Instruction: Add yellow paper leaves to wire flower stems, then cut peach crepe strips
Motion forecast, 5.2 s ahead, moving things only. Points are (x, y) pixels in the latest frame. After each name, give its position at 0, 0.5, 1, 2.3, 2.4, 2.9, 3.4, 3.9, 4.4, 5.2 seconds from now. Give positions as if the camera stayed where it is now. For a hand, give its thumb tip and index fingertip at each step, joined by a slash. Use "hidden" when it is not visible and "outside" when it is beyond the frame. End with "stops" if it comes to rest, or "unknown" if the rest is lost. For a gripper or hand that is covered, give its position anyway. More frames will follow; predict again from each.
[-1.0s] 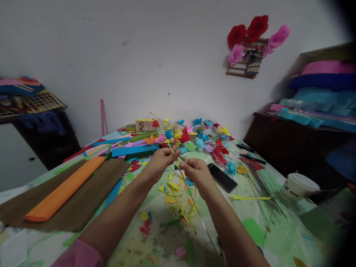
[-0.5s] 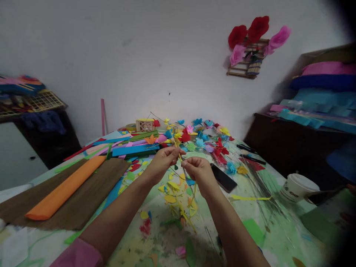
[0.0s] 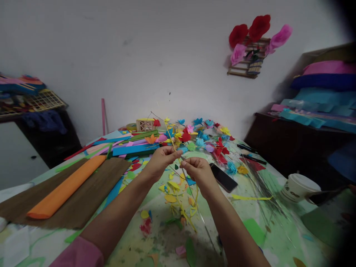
left hand: (183, 151)/(175, 159) (183, 149)/(181, 158) (184, 153)/(176, 160) (185, 153)/(174, 160) (185, 152)/(175, 160) (184, 150)/(174, 158) (183, 148)/(175, 160) (183, 151)/(180, 158) stops

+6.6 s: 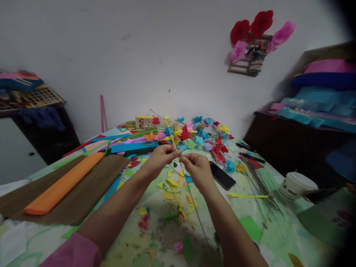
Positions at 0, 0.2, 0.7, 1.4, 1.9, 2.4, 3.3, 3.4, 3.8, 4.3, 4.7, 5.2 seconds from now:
left hand: (184, 151)/(175, 157) (184, 152)/(174, 158) (185, 152)/(172, 158) (182, 148)/(173, 156) (183, 150)/(171, 156) (184, 150)/(181, 156) (185, 150)/(181, 157) (185, 150)/(178, 158) (185, 151)/(175, 157) (183, 150)/(172, 156) (183, 148)/(180, 155) (184, 150)/(184, 155)

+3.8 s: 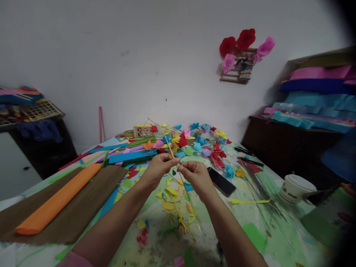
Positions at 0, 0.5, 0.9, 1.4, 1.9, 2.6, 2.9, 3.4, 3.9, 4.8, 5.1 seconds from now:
left hand: (182, 159)/(172, 165) (180, 157)/(169, 164) (180, 156)/(177, 163) (180, 157)/(181, 163) (180, 157)/(170, 164) (180, 157)/(173, 166) (179, 156)/(169, 164) (179, 157)/(166, 164) (176, 157)/(166, 164) (177, 158)/(171, 166) (180, 159)/(170, 167)

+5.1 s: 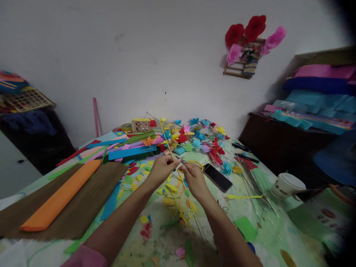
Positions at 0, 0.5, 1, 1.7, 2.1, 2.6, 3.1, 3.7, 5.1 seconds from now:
wire stem wrapped in yellow paper: (176, 165) (176, 157) (171, 153) (183, 157) (181, 162) (178, 163) (177, 163) (176, 164) (185, 179)
blue hot glue gun: (251, 248) (251, 248) (251, 248) (251, 248) (251, 248) (251, 248) (251, 248) (251, 248) (228, 217)
left hand: (181, 160)/(172, 168) (175, 152)/(174, 157) (170, 148)/(167, 154) (155, 142)/(153, 145) (186, 163)/(183, 168) (181, 160)/(178, 166) (180, 160)/(175, 166) (179, 162)/(176, 165) (188, 177)/(186, 172)
right hand: (182, 166)/(181, 175) (180, 169)/(182, 176) (184, 169)/(185, 177) (184, 165)/(186, 172) (182, 166)/(183, 172) (181, 167)/(181, 172) (182, 166)/(181, 172) (186, 166)/(185, 172) (223, 222)/(224, 221)

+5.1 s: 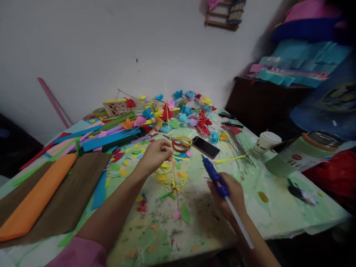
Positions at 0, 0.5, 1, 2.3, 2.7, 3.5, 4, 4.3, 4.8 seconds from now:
wire stem wrapped in yellow paper: (172, 154) (174, 154) (174, 154) (173, 153) (172, 152) (165, 148) (161, 144) (147, 135) (141, 134)
blue hot glue gun: (216, 179) (195, 180) (194, 179) (196, 178) (198, 176) (222, 167) (225, 173) (228, 178) (228, 178)
left hand: (175, 152)/(172, 148) (178, 153)/(174, 150) (178, 154)/(175, 150) (177, 152)/(173, 148) (176, 151)/(172, 147) (170, 145)/(164, 141) (165, 142)/(160, 138) (152, 134)/(147, 132) (146, 131)/(141, 129)
right hand: (211, 184)/(212, 183) (188, 182)/(198, 191) (188, 183)/(197, 190) (190, 181)/(199, 189) (192, 180)/(201, 188) (216, 169)/(222, 176) (209, 152)/(204, 152) (194, 119)/(191, 120) (171, 138)/(167, 138)

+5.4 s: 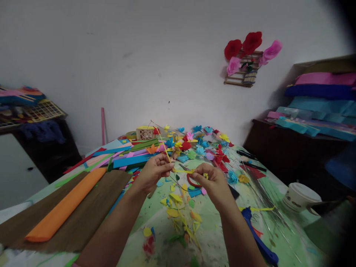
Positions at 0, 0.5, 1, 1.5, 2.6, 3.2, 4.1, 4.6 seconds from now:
right hand: (193, 174)/(193, 177) (192, 175)/(191, 182) (186, 184)/(182, 190) (176, 188)/(176, 193) (182, 182)/(181, 182) (181, 180)/(181, 185) (174, 188)/(173, 189) (179, 181)/(180, 184)

